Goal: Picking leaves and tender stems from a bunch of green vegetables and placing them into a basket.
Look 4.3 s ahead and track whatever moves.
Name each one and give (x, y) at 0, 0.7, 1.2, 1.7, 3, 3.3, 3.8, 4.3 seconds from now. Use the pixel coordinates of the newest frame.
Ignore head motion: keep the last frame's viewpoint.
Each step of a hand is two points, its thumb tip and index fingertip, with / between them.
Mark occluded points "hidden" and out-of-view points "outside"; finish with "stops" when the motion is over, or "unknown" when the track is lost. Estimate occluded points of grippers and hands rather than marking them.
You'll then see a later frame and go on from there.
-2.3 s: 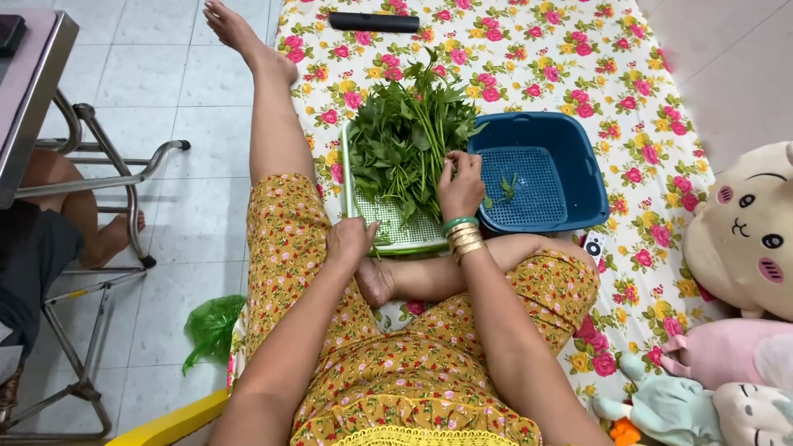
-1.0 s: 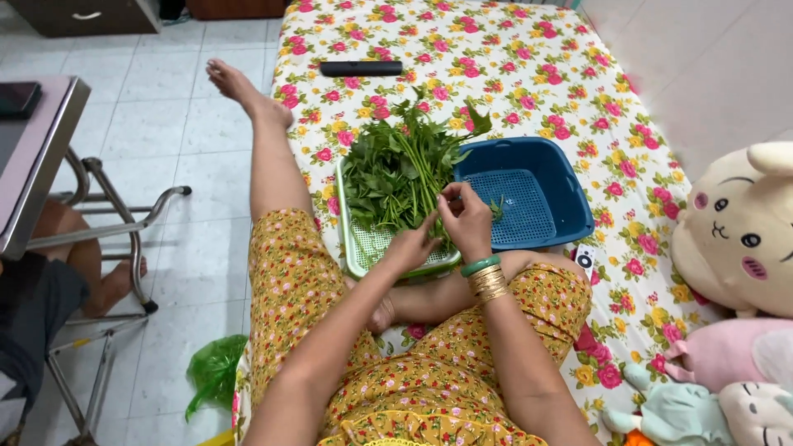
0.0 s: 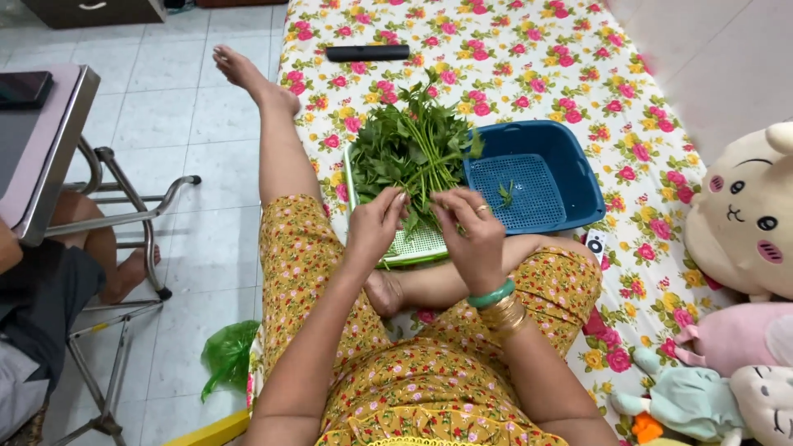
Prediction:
thin green leafy stem: (421, 202) (427, 205) (437, 207) (506, 189) (417, 220) (420, 221) (425, 225) (423, 227)
left hand: (402, 199)/(409, 203) (415, 219)/(420, 212) (425, 223)/(427, 219) (384, 201)/(394, 207) (355, 219)/(348, 189) (413, 230)/(420, 220) (423, 236)/(425, 234) (419, 238)/(423, 234)
right hand: (434, 206)/(433, 197) (442, 206)/(434, 202) (444, 201)/(438, 194) (543, 171)/(544, 162) (428, 228)/(424, 221) stops

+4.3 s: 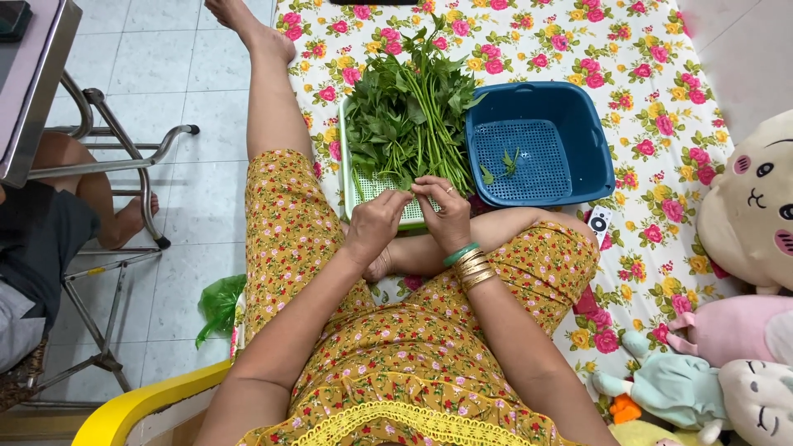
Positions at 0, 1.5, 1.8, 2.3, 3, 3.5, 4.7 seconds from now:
thin green leafy stem: (413, 192) (410, 192) (406, 189) (409, 188) (403, 190) (423, 180) (412, 190)
left hand: (408, 203)/(413, 200) (406, 205)/(411, 199) (401, 203)/(406, 196) (403, 209)/(406, 202) (397, 199)/(400, 194) (367, 194)/(367, 191) (410, 202)/(412, 197)
right hand: (416, 192)/(412, 190) (414, 193)/(409, 194) (411, 198)/(405, 194) (416, 195)/(414, 185) (414, 194)/(409, 188) (452, 174)/(449, 166) (419, 192)/(411, 188)

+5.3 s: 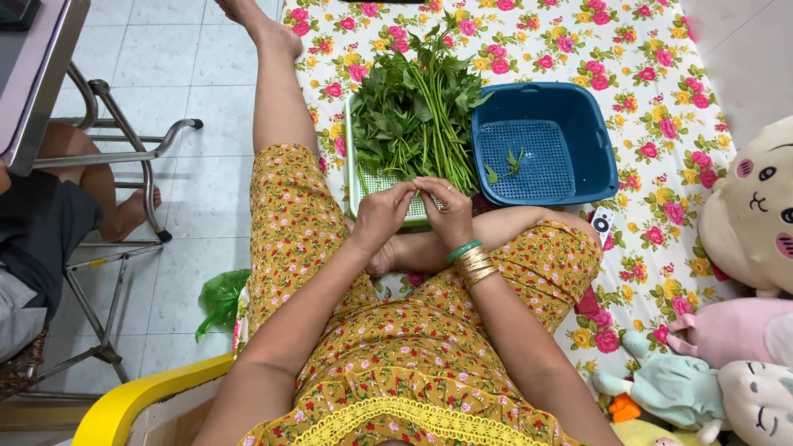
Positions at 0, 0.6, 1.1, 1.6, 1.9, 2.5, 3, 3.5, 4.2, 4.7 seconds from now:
thin green leafy stem: (415, 186) (409, 184) (405, 182) (406, 182) (409, 186) (431, 177) (426, 179) (428, 187) stops
left hand: (413, 196)/(415, 192) (404, 191)/(408, 186) (401, 186)/(404, 182) (374, 167)/(379, 163) (352, 163)/(353, 159) (389, 197)/(382, 189) (418, 187)/(421, 179) (423, 196)/(427, 189) (415, 194)/(421, 189) (411, 186)/(417, 174)
right hand: (420, 190)/(413, 184) (416, 192)/(415, 175) (408, 195)/(404, 196) (407, 202)/(403, 203) (414, 196)/(410, 195) (446, 176)/(447, 164) (433, 182)/(430, 174) (435, 186)/(430, 181) (427, 189)/(421, 182) (427, 192)/(422, 174)

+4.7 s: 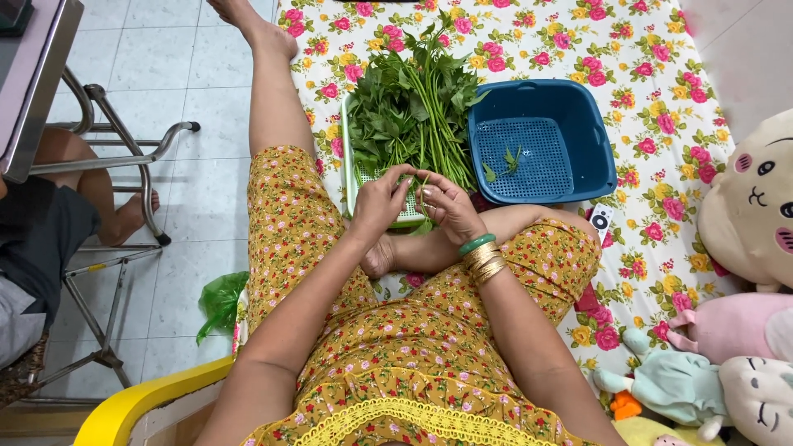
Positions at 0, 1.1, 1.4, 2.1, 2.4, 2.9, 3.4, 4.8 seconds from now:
thin green leafy stem: (420, 188) (419, 182) (419, 182) (421, 181) (421, 179) (431, 174) (465, 163) (519, 156)
left hand: (407, 186)/(414, 174) (416, 190)/(418, 186) (417, 195)/(423, 183) (418, 183)/(422, 176) (409, 180)/(417, 175) (390, 176)/(397, 170) (383, 198)/(386, 184) (379, 198)/(378, 189)
right hand: (424, 191)/(419, 174) (425, 184)/(424, 175) (424, 184)/(424, 176) (428, 182)/(428, 175) (433, 180)/(432, 174) (459, 175)/(460, 169) (493, 163)/(492, 161) (386, 172)/(386, 171)

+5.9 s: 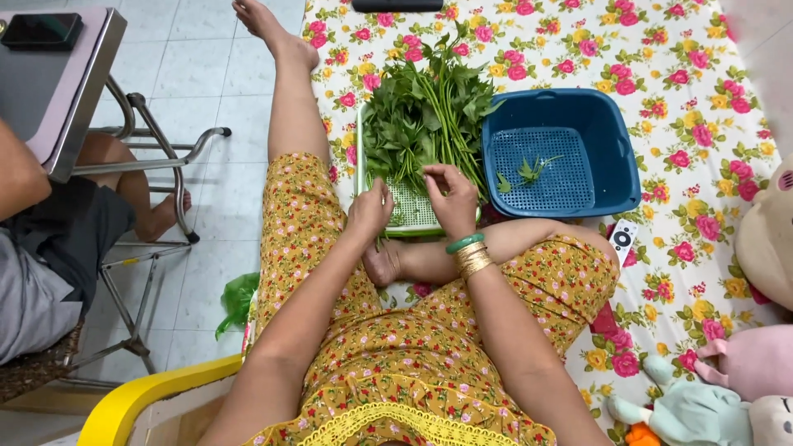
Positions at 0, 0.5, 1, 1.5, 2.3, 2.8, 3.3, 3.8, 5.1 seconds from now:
thin green leafy stem: (419, 171) (408, 182) (408, 182) (405, 182) (400, 183) (405, 177) (419, 175) (404, 186) (404, 190)
left hand: (393, 200)/(388, 200) (401, 191)/(406, 187) (401, 192)/(405, 189) (397, 190)/(404, 185) (395, 189)/(401, 185) (391, 190)/(396, 186) (370, 187)/(375, 183) (390, 198)/(391, 192) (394, 199)/(401, 194)
right hand: (428, 177)/(425, 170) (415, 183)/(409, 184) (415, 184)/(411, 185) (411, 184)/(408, 185) (403, 190)/(403, 176) (424, 175)/(423, 172) (442, 169)/(439, 168) (416, 191)/(410, 184) (413, 194)/(404, 191)

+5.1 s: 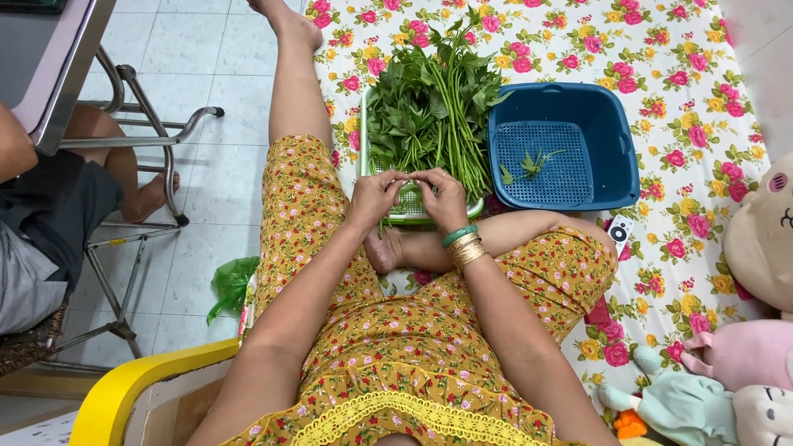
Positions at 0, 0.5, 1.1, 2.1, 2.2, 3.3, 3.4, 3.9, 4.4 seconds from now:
left hand: (400, 185)/(407, 181) (403, 187)/(408, 183) (401, 184)/(407, 177) (397, 179)/(398, 173) (405, 181)/(406, 175) (406, 175)/(407, 169) (407, 175)/(407, 169) (407, 177)/(407, 174) (389, 171)/(392, 167)
right hand: (419, 181)/(410, 178) (416, 185)/(409, 180) (413, 194)/(406, 157) (424, 174)/(431, 150) (420, 177)/(427, 147) (409, 179)/(410, 169) (409, 180)/(410, 171) (422, 174)/(425, 162) (430, 170)/(428, 165)

